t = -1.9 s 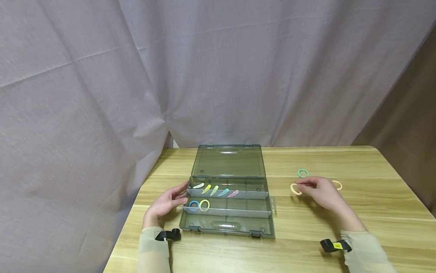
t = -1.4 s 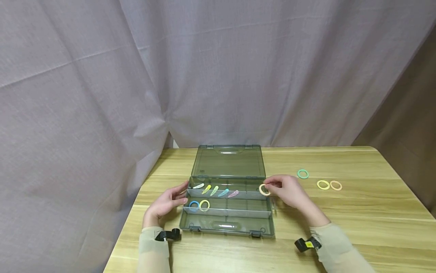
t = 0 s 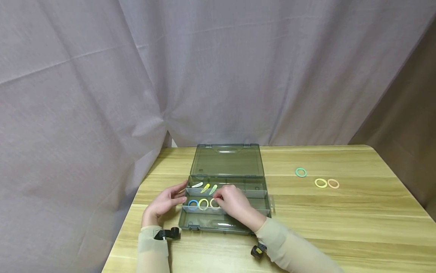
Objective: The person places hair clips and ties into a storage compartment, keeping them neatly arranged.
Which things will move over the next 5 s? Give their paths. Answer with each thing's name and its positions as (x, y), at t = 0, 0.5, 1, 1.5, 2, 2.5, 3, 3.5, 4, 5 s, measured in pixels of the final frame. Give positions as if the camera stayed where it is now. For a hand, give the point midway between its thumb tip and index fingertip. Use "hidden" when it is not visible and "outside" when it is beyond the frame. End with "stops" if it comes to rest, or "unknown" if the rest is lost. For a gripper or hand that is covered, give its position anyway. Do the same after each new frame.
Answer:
right hand: (221, 199) (221, 199) (221, 199) (221, 199) (235, 191) (277, 176) (313, 174) (341, 175) (341, 177) (343, 180)

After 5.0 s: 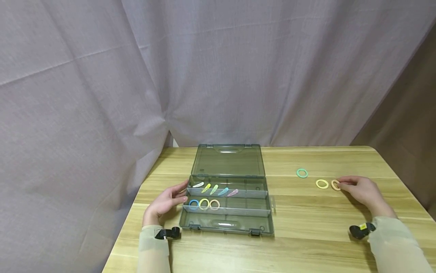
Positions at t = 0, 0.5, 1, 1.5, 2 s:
peach hair tie: (336, 184) (336, 185) (323, 182) (280, 181) (243, 194)
right hand: (345, 181) (344, 181) (327, 176) (285, 177) (249, 189)

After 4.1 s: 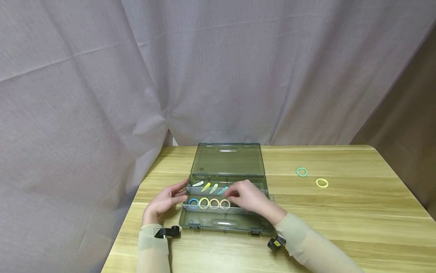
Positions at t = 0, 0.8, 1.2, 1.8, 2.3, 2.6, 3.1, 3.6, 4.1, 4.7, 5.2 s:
yellow hair tie: (322, 183) (322, 183) (322, 183) (321, 182) (322, 183) (321, 184) (314, 182) (283, 184) (253, 191) (239, 201) (236, 203)
right hand: (234, 196) (311, 174) (333, 176) (330, 177) (330, 179) (330, 179) (321, 177) (290, 179) (261, 186) (244, 194) (241, 196)

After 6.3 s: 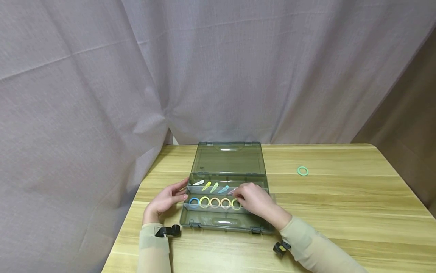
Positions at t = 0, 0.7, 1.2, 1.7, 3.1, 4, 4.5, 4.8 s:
green hair tie: (302, 171) (302, 171) (302, 171) (302, 171) (304, 172) (286, 172) (261, 191) (253, 199)
right hand: (243, 196) (245, 195) (280, 174) (313, 169) (310, 168) (292, 167) (266, 185) (257, 194)

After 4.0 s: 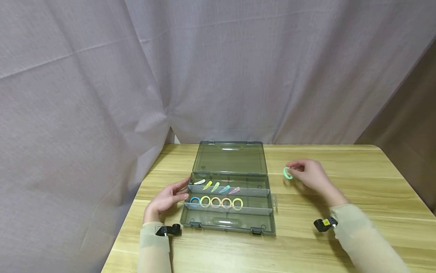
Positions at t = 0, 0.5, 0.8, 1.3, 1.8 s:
green hair tie: (288, 173) (262, 192) (253, 200) (249, 202) (249, 203)
right hand: (294, 168) (267, 186) (258, 195) (254, 197) (254, 198)

